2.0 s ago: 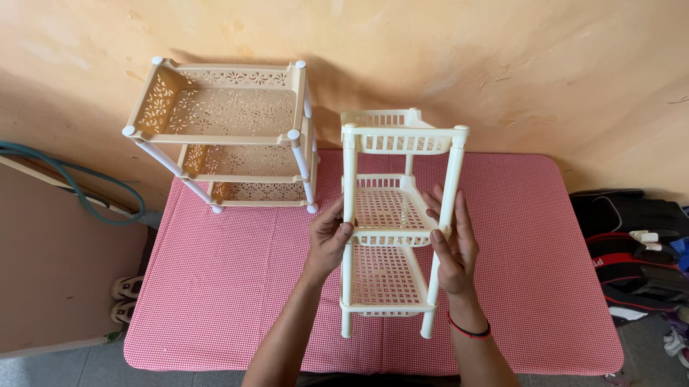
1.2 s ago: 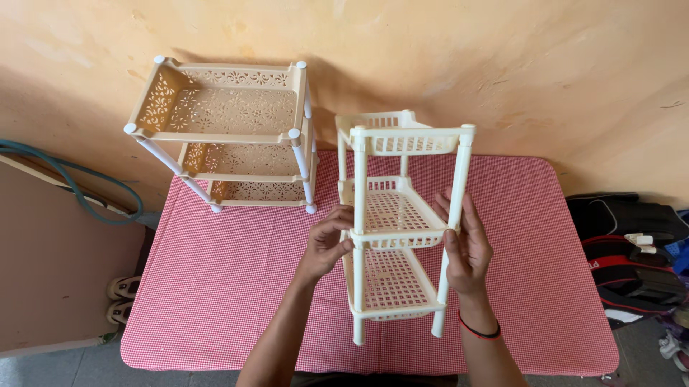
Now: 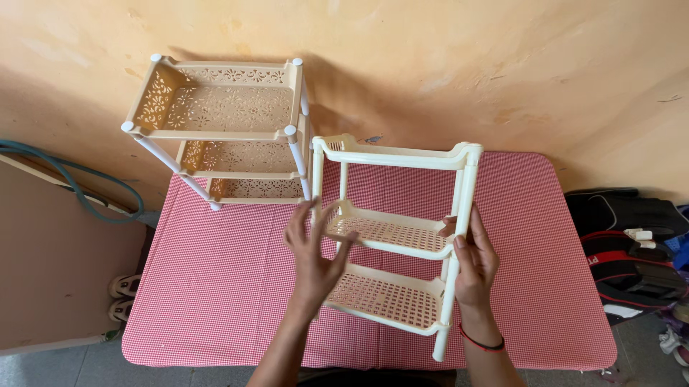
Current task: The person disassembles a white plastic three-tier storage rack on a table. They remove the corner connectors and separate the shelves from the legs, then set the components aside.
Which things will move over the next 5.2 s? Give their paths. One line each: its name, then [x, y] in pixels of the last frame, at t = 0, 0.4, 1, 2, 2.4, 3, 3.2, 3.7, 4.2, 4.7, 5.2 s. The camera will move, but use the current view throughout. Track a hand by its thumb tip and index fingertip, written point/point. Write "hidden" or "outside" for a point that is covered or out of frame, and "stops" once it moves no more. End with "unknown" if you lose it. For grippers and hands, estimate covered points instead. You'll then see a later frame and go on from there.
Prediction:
white plastic three-tier rack: [390, 236] [396, 234] [386, 230] [404, 234] [421, 235] [404, 229] [398, 229] [392, 224] [390, 222] [395, 224] [408, 225]
left hand: [357, 236]/[332, 204] [334, 235]/[336, 218] [331, 228]/[334, 212] [364, 238]/[364, 221] [363, 250]/[371, 221] [347, 243]/[346, 210] [346, 250]/[342, 214] [350, 254]/[341, 215] [349, 253]/[340, 214] [371, 260]/[359, 220] [407, 277]/[411, 240]
right hand: [459, 238]/[471, 205] [472, 234]/[480, 202] [446, 234]/[463, 205] [373, 260]/[378, 226] [373, 262]/[403, 219] [444, 261]/[464, 222] [446, 259]/[461, 222] [442, 252]/[452, 222] [441, 249]/[451, 220] [420, 258]/[439, 227] [412, 261]/[439, 222]

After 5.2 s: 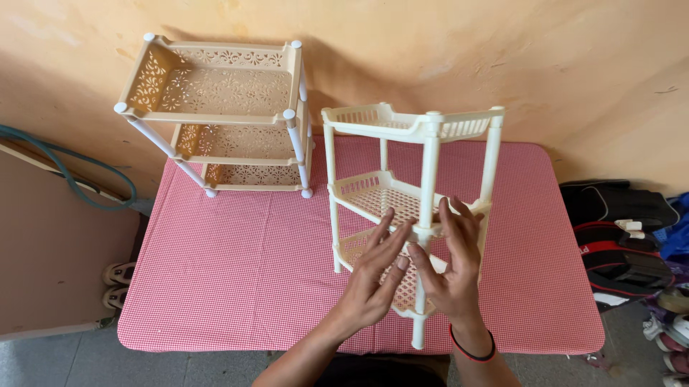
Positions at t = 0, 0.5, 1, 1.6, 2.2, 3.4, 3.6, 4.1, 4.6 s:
white plastic three-tier rack: [409, 210] [422, 214] [407, 224] [396, 216] [387, 217] [396, 220] [401, 217] [399, 191] [407, 191]
left hand: [408, 261]/[412, 225] [348, 213]/[329, 182] [335, 226]/[342, 202] [333, 200]/[335, 179] [325, 209]/[327, 189] [336, 220]/[329, 197] [336, 216]/[331, 195] [321, 200]/[333, 193] [324, 221]/[318, 179]
right hand: [413, 245]/[441, 206] [473, 241]/[489, 216] [489, 224]/[493, 196] [463, 203]/[455, 187] [451, 212]/[444, 197] [434, 240]/[434, 220] [441, 226]/[438, 207] [461, 208]/[449, 194] [494, 243]/[500, 209]

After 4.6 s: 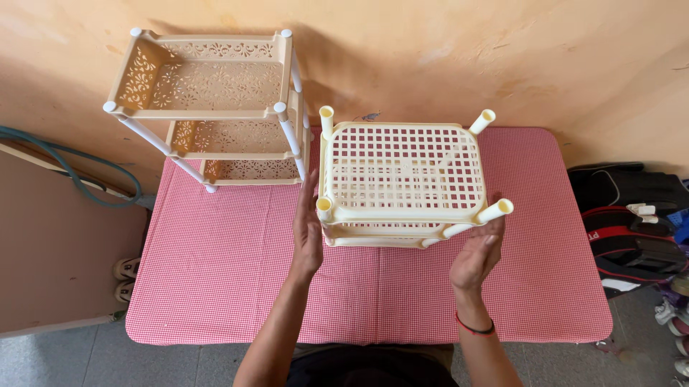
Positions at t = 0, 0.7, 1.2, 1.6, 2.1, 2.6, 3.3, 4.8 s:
left hand: [315, 218]/[308, 175] [374, 262]/[349, 219] [385, 268]/[355, 232] [335, 202]/[308, 167] [342, 225]/[332, 198] [366, 259]/[359, 227] [339, 223]/[342, 198] [327, 203]/[308, 166]
right hand: [491, 236]/[498, 200] [462, 197]/[507, 161] [473, 181]/[501, 150] [383, 259]/[439, 205] [412, 254]/[451, 185] [448, 229]/[458, 196] [450, 235]/[461, 199] [490, 162]/[475, 149]

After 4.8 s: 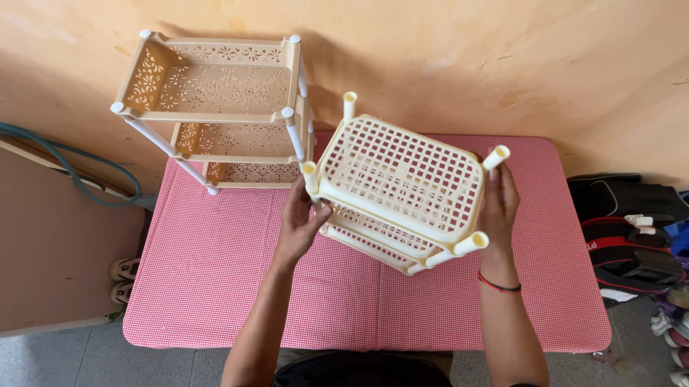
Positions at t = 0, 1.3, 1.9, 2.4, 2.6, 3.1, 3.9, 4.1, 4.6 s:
white plastic three-tier rack: [396, 193] [400, 203] [398, 201] [394, 208] [399, 210] [385, 190] [413, 197] [413, 198] [408, 203]
left hand: [331, 207]/[313, 170] [319, 179]/[314, 150] [320, 190]/[311, 157] [343, 259]/[318, 204] [353, 271]/[326, 210] [378, 271]/[335, 231] [343, 191]/[323, 161] [349, 182]/[335, 155] [342, 193]/[335, 169]
right hand: [493, 170]/[479, 157] [479, 239]/[489, 206] [490, 230]/[495, 197] [483, 184]/[488, 165] [463, 224]/[472, 190] [433, 262]/[450, 230] [499, 231]/[499, 205] [499, 232]/[499, 207] [436, 275]/[470, 246]

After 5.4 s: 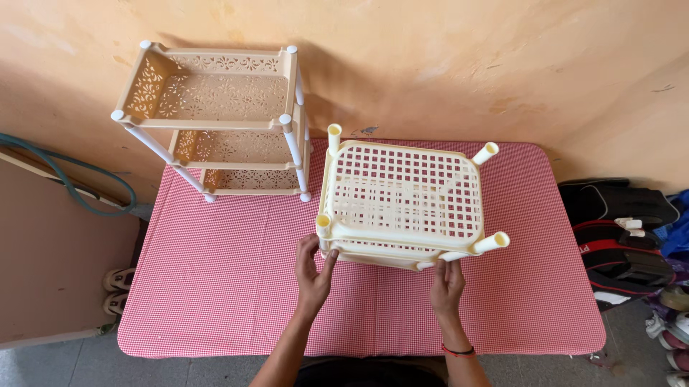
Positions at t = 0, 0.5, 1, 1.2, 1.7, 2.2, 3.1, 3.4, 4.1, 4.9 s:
white plastic three-tier rack: [401, 204] [400, 206] [392, 218] [389, 223] [387, 227] [385, 224] [406, 181] [404, 171] [413, 162] [412, 158]
left hand: [336, 252]/[327, 238] [330, 259]/[322, 238] [328, 262]/[326, 242] [326, 260]/[323, 237] [312, 241]/[321, 230] [329, 233]/[312, 197] [332, 190]/[327, 169] [331, 189]/[334, 175] [348, 209]/[348, 190] [389, 232]/[380, 219]
right hand: [441, 260]/[444, 242] [432, 266]/[440, 247] [450, 265]/[459, 243] [454, 261]/[459, 240] [467, 249]/[456, 228] [448, 220]/[448, 203] [464, 182]/[454, 165] [468, 192]/[462, 179] [407, 227]/[454, 192] [402, 229]/[403, 210]

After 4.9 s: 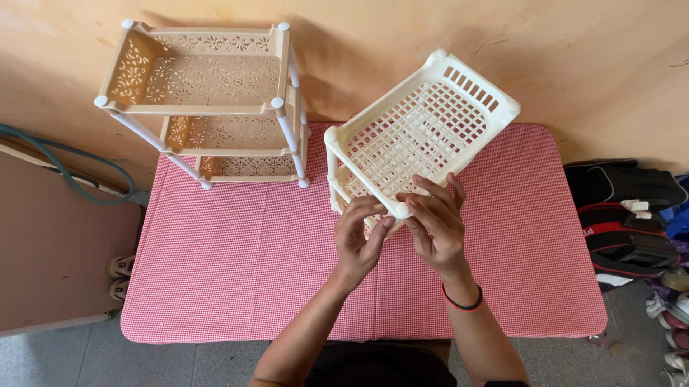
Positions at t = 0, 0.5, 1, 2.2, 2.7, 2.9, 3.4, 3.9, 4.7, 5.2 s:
white plastic three-tier rack: [415, 145] [412, 145] [415, 146] [413, 151] [405, 145] [400, 150] [392, 147] stops
left hand: [390, 222]/[382, 209] [398, 223]/[391, 200] [404, 223]/[403, 204] [340, 165]/[330, 130] [364, 209]/[357, 180] [378, 225]/[368, 197] [378, 231]/[370, 206] stops
right hand: [404, 219]/[405, 199] [400, 212]/[394, 197] [405, 213]/[398, 200] [395, 224]/[416, 202] [453, 207]/[473, 186] [465, 201]/[483, 175] [386, 229]/[398, 201] [374, 227]/[378, 205] [380, 221]/[380, 205] [378, 222]/[388, 204]

